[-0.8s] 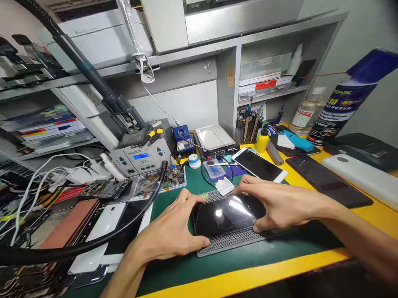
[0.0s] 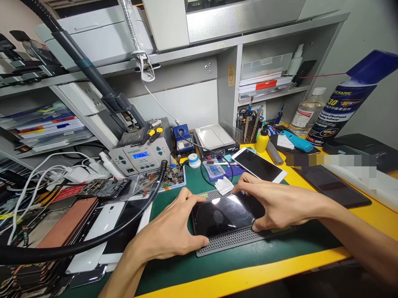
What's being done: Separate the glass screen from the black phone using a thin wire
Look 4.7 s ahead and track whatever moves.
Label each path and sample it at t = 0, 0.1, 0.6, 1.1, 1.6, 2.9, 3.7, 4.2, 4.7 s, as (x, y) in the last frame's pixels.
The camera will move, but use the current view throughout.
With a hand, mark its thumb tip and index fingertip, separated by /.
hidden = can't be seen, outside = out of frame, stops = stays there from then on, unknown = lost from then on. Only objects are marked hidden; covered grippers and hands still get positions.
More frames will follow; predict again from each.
right hand: (258, 229)/(235, 198) (257, 229)/(235, 197) (257, 233)/(230, 193) (259, 231)/(227, 189) (260, 232)/(227, 184) (259, 230)/(230, 197) stops

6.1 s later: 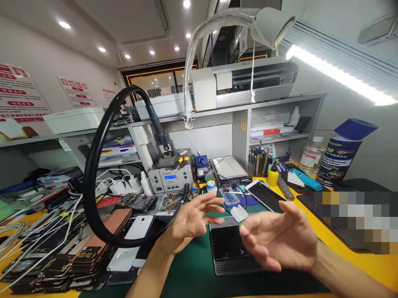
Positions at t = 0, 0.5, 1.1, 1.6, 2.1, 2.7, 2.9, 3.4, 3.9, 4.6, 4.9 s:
clear glass screen panel: (229, 227) (217, 262) (196, 240) (193, 233) (210, 228) (211, 233) stops
small white wiping cloth: (239, 214) (239, 214) (239, 214) (235, 210) (235, 186) (225, 207) (224, 210) (225, 207) (226, 205) (236, 191) (227, 202)
left hand: (206, 227)/(217, 193) (199, 270)/(222, 203) (186, 202)/(214, 200) (200, 196)/(224, 209) (212, 202)/(236, 217) (217, 213)/(238, 221) (217, 214)/(239, 222) (214, 207)/(237, 222) (215, 208)/(240, 223) (216, 208)/(242, 224) (216, 210)/(243, 225)
right hand: (274, 199)/(242, 232) (248, 242)/outside (264, 245)/(263, 245) (243, 211)/(240, 214) (237, 188)/(234, 193) (231, 208)/(227, 200) (231, 209)/(226, 204) (234, 212)/(228, 208) (234, 209)/(232, 207) (239, 190)/(239, 193) (234, 206)/(232, 204)

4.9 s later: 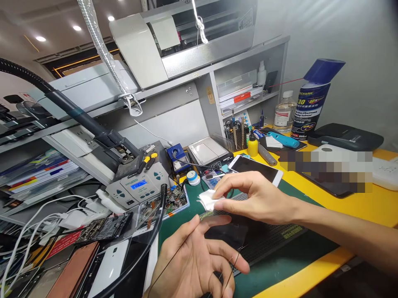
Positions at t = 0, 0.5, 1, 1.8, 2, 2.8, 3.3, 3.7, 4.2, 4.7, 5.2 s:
clear glass screen panel: (200, 250) (201, 250) (200, 252) (203, 251) (203, 252) (202, 251) (203, 251) (203, 250) (204, 251) (204, 251) (200, 221)
small white wiping cloth: (208, 200) (214, 192) (210, 205) (217, 190) (212, 198) (218, 186) (214, 198) (217, 201) (215, 202) (222, 192) (220, 185)
left hand: (199, 213)/(234, 221) (201, 215)/(234, 223) (198, 212)/(233, 216) (199, 213)/(234, 217) (200, 214)/(235, 220) (201, 213)/(235, 217) (202, 216)/(236, 220) (201, 213)/(235, 219) (201, 212)/(236, 221) (203, 215)/(238, 222) (210, 233)/(190, 198)
right hand: (216, 206)/(214, 202) (218, 195)/(217, 196) (220, 211)/(215, 210) (218, 189)/(213, 191) (218, 206)/(211, 201) (222, 189)/(212, 191) (217, 209)/(214, 208) (218, 197)/(225, 212) (218, 211)/(219, 211) (217, 191)/(223, 203) (220, 185)/(228, 196)

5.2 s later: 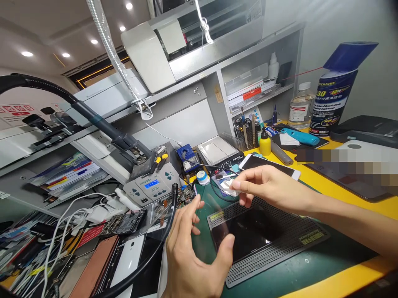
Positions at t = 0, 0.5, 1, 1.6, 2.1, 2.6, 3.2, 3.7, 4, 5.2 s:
clear glass screen panel: (210, 222) (202, 214) (204, 218) (205, 218) (204, 218) (200, 216) stops
small white wiping cloth: (229, 186) (221, 201) (224, 205) (227, 207) (230, 209) (225, 201) (226, 206) (222, 205) stops
left hand: (220, 234)/(200, 198) (214, 220)/(184, 195) (216, 224)/(186, 195) (217, 223)/(186, 195) (215, 222)/(183, 194) (212, 221)/(181, 194) (213, 220)/(183, 194) (210, 217)/(180, 193) (213, 220)/(182, 194) (213, 218)/(184, 194)
right hand: (230, 186)/(238, 197) (231, 210)/(222, 207) (228, 206)/(230, 213) (229, 205)/(239, 216) (229, 204)/(241, 213) (229, 210)/(222, 205) (227, 206)/(234, 212) (228, 210)/(227, 211) (226, 207)/(228, 210) (224, 208)/(227, 210)

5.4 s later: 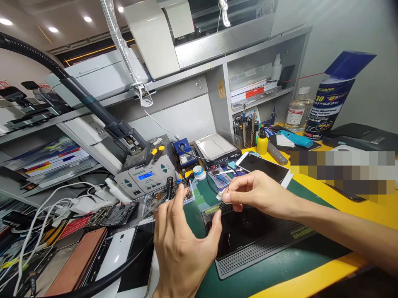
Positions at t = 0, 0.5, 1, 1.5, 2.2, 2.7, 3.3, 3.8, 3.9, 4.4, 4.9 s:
clear glass screen panel: (201, 205) (204, 207) (207, 207) (206, 204) (206, 204) (209, 204) (211, 203) (210, 204) stops
small white wiping cloth: (223, 196) (222, 198) (227, 191) (227, 191) (224, 188) (223, 192) (234, 190) (229, 179) (230, 179) (230, 179) (235, 181)
left hand: (210, 210)/(184, 183) (213, 210)/(186, 186) (214, 216)/(209, 195) (213, 216)/(213, 195) (212, 213)/(208, 195) (216, 212)/(200, 190) (215, 214)/(202, 188) (216, 214)/(200, 189) (216, 214)/(200, 189) (217, 215)/(200, 189) (217, 215)/(206, 190)
right hand: (224, 201)/(226, 205) (221, 194)/(225, 206) (223, 183)/(223, 195) (221, 184)/(224, 196) (226, 191)/(225, 196) (221, 200)/(226, 200) (228, 170)/(230, 193) (227, 182)/(227, 183) (226, 185)/(228, 186) (228, 176)/(230, 187) (226, 173)/(232, 190)

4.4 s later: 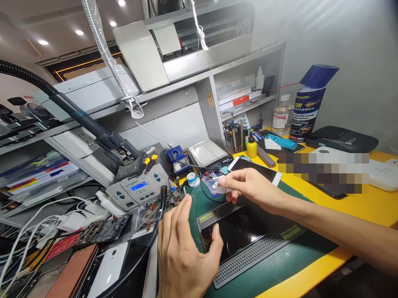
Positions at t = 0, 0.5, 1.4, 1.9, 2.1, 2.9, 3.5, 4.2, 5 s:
clear glass screen panel: (203, 213) (204, 213) (210, 220) (215, 221) (216, 222) (203, 214) (199, 213) (199, 212) (209, 189)
small white wiping cloth: (220, 185) (225, 186) (218, 185) (224, 190) (219, 192) (224, 192) (219, 204) (217, 206) (231, 175)
left hand: (209, 222)/(191, 197) (210, 222)/(196, 198) (215, 232)/(207, 202) (220, 234)/(213, 204) (220, 234)/(215, 206) (208, 222)/(191, 199) (206, 220)/(185, 198) (206, 219)/(185, 197) (211, 222)/(185, 197)
right hand: (217, 183)/(221, 193) (216, 179)/(223, 195) (214, 188)/(218, 192) (217, 173)/(223, 193) (213, 196)/(222, 193) (216, 197)/(223, 193) (212, 208)/(219, 204) (212, 201)/(220, 212) (225, 172)/(231, 182)

